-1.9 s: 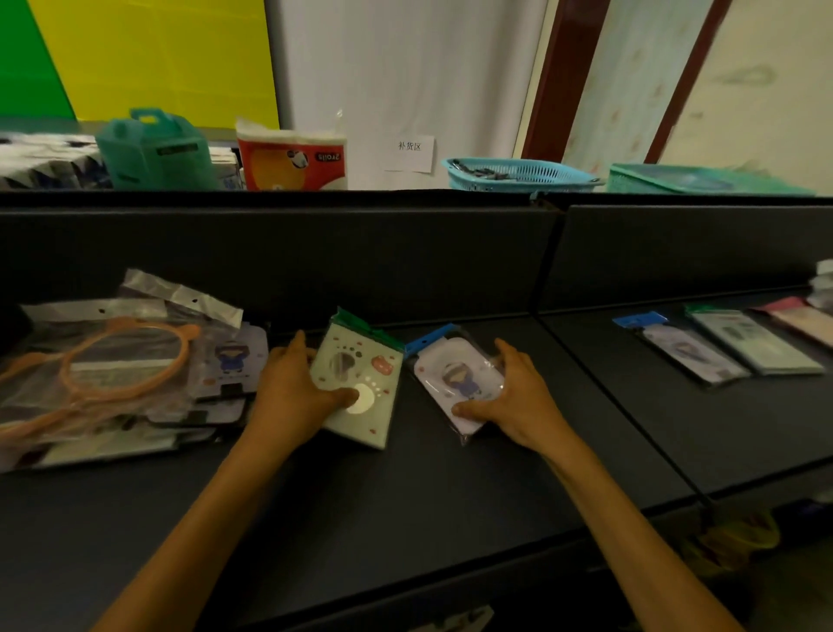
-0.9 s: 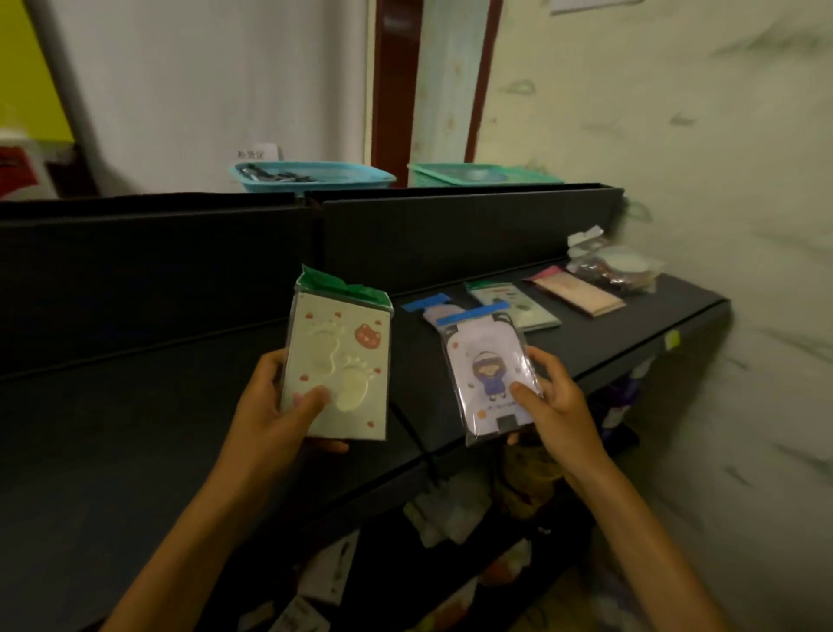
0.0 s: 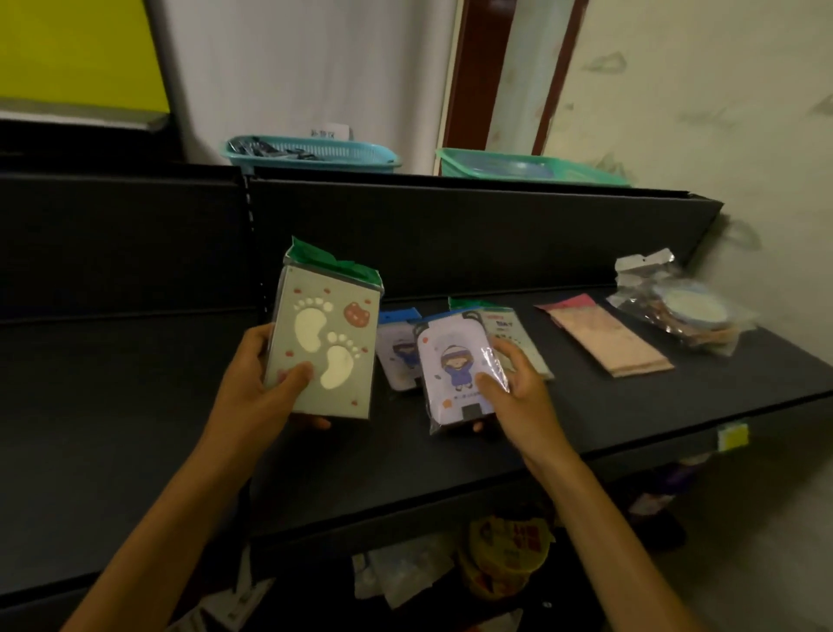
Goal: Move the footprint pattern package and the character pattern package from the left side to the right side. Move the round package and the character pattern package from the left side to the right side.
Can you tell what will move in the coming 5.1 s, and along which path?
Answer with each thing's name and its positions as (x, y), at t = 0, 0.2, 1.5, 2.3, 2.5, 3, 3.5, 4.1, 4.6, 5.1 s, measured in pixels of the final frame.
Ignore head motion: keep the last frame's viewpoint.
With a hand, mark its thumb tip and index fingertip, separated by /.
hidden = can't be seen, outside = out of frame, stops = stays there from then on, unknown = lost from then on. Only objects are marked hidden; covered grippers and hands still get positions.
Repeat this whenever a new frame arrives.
green footprint pattern package: (325, 335) (316, 318) (497, 326) (497, 334) stops
purple cartoon character package: (459, 369) (427, 342) (412, 345) stops
left hand: (309, 363)/(293, 323) (302, 343)/(285, 307) (503, 328)/(481, 311) (416, 363)/(382, 320) (320, 402)/(284, 355) outside outside outside outside outside
right hand: (478, 371)/(488, 336) (448, 342)/(451, 314) (569, 322)/(560, 297) (494, 334)/(483, 305) (429, 359)/(420, 326) (212, 429)/(217, 383) outside outside outside outside

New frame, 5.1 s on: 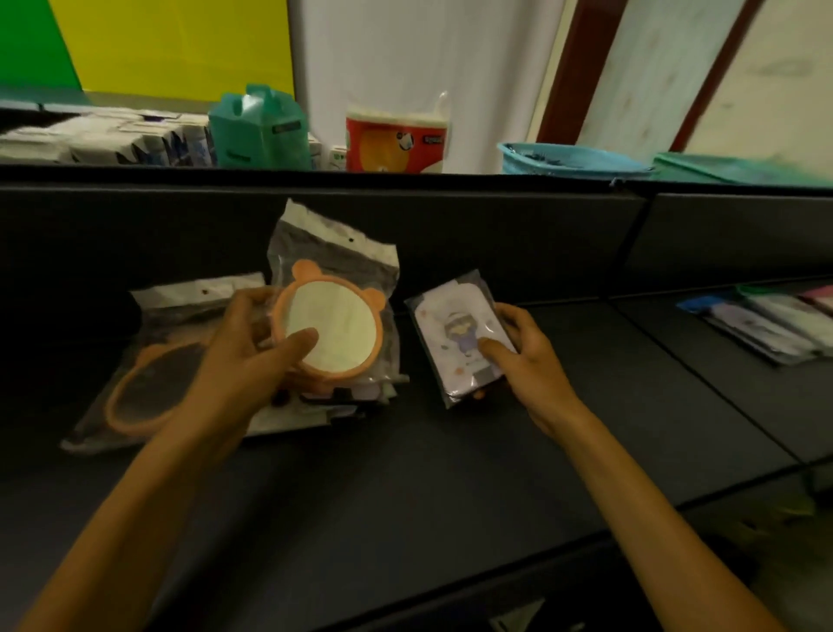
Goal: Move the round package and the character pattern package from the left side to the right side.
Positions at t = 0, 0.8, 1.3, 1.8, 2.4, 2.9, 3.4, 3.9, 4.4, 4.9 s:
bagged round orange mirror: (331, 326) (762, 386) (764, 340) (729, 301) (818, 299) outside outside outside outside outside
purple cartoon character package: (461, 336) outside outside (767, 319) (768, 322) stops
left hand: (312, 329)/(283, 288) (775, 400)/(741, 345) (773, 348)/(748, 308) (746, 307)/(713, 273) (832, 305)/(807, 275) outside outside outside outside outside
right hand: (481, 339)/(487, 307) outside outside (795, 316)/(793, 299) outside outside outside outside outside outside

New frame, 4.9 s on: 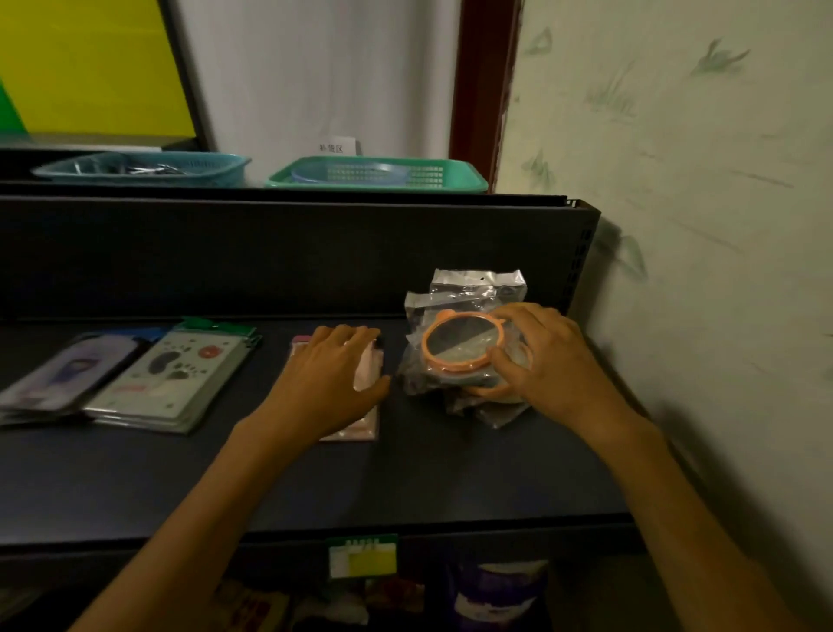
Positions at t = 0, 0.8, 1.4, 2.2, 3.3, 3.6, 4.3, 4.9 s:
left hand: (393, 374)/(379, 313) outside outside outside outside outside outside outside
right hand: (486, 347)/(492, 314) (97, 452)/(129, 394) outside outside outside outside outside outside

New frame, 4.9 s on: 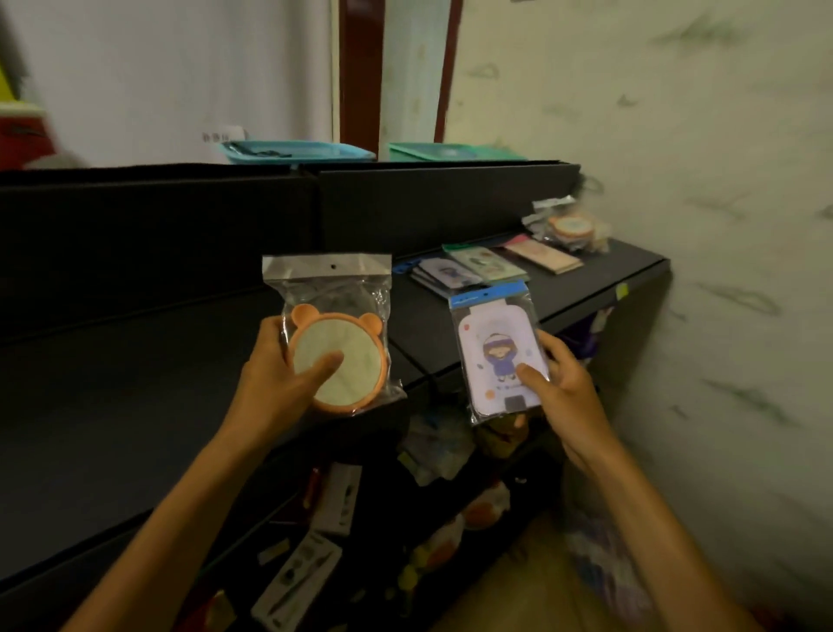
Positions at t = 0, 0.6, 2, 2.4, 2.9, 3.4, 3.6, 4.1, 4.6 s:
bagged round orange mirror: (337, 362) (421, 287) (551, 234) (567, 224) (572, 218) stops
purple cartoon character package: (500, 354) (522, 289) (450, 269) stops
left hand: (337, 355)/(304, 315) (424, 280)/(394, 254) (554, 226)/(536, 215) (569, 221)/(553, 208) (577, 216)/(553, 203) (582, 218)/(560, 212) (580, 216)/(561, 207) (569, 230)/(550, 209) (551, 254)/(525, 231)
right hand: (518, 362)/(525, 331) (535, 289)/(539, 268) (596, 235)/(588, 223) (614, 218)/(607, 208) (609, 213)/(604, 200) (610, 216)/(605, 203) (610, 213)/(606, 202) (599, 213)/(591, 199) (579, 237)/(563, 226)

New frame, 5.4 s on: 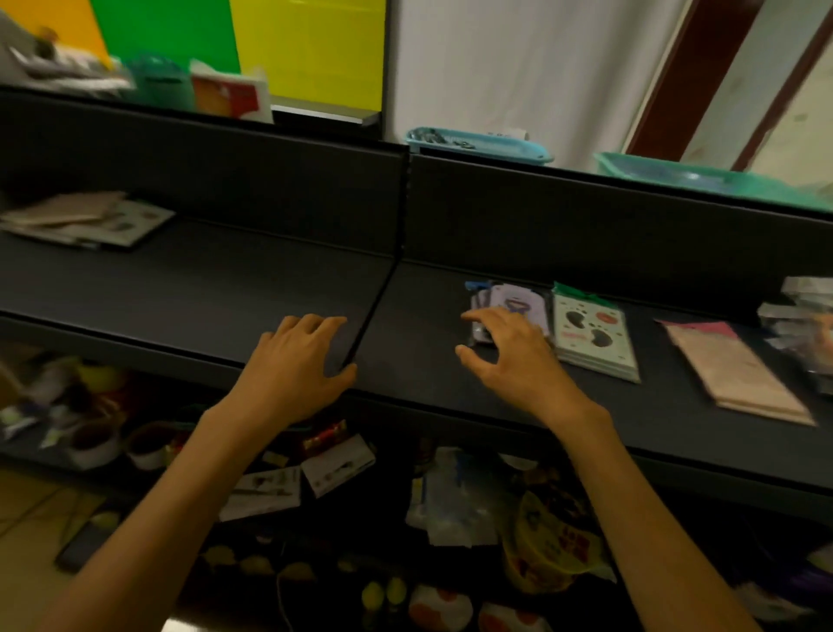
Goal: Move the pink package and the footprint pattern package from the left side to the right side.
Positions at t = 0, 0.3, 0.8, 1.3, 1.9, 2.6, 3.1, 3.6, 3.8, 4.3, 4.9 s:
pink quilted package: (78, 206) (78, 206) (78, 206) (78, 206) (72, 206) (73, 201) (75, 200) (57, 183) (68, 194) (169, 241) (377, 316)
green footprint pattern package: (128, 222) (128, 222) (128, 222) (128, 222) (128, 222) (124, 222) (124, 220) (135, 220) (144, 222) (247, 283) (501, 428)
left hand: (360, 359)/(347, 303) (253, 325)/(243, 277) (141, 262)/(141, 221) (28, 210)/(36, 177) (39, 204)/(61, 198) (57, 208)/(56, 175) (60, 208)/(54, 172) (34, 190)/(41, 163) (43, 199)/(51, 174) (142, 256)/(151, 208) (350, 332)/(360, 269)
right hand: (456, 346)/(461, 312) (343, 314)/(352, 282) (225, 257)/(240, 230) (115, 225)/(139, 204) (92, 217)/(129, 204) (99, 219)/(132, 208) (101, 216)/(142, 205) (125, 219)/(156, 198) (139, 223)/(167, 199) (246, 294)/(284, 265) (517, 456)/(573, 424)

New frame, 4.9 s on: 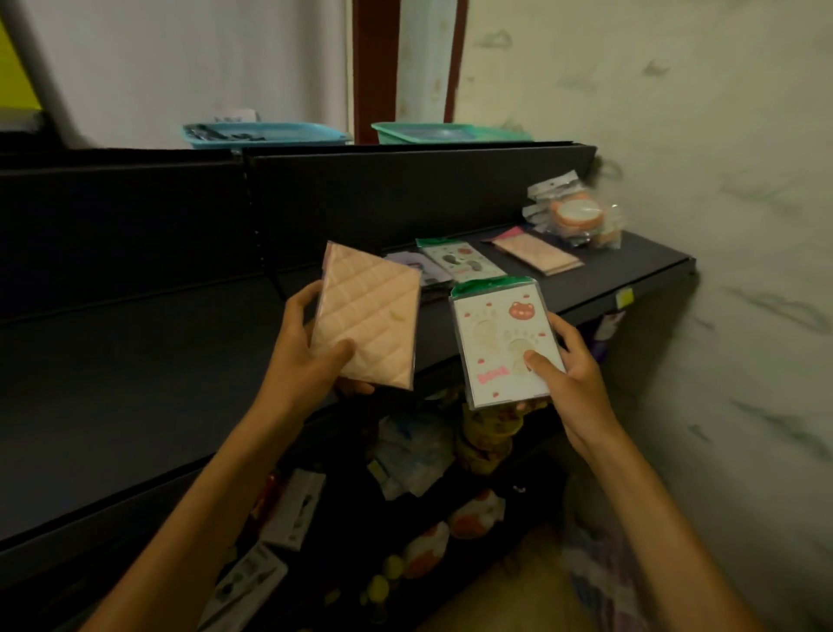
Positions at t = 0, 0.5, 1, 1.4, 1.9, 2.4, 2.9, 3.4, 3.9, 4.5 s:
pink quilted package: (367, 315) (467, 247) (444, 228) (427, 231) (458, 229) (534, 226) (547, 239) (545, 244) (545, 244) hidden
green footprint pattern package: (504, 343) (560, 276) (505, 245) (466, 253) stops
left hand: (355, 340)/(324, 282) (457, 264)/(434, 221) (436, 247)/(409, 211) (420, 254)/(388, 219) (448, 249)/(423, 214) (524, 239)/(502, 211) (542, 246)/(510, 230) (530, 248)/(504, 222) (448, 314)/(413, 283) (213, 458)/(137, 422)
right hand: (524, 352)/(541, 314) (577, 280)/(587, 254) (519, 246)/(520, 224) (477, 249)/(475, 234) (514, 251)/(507, 233) (569, 233)/(561, 217) (584, 227)/(574, 208) (560, 239)/(544, 224) (488, 283)/(469, 263) (291, 369)/(262, 341)

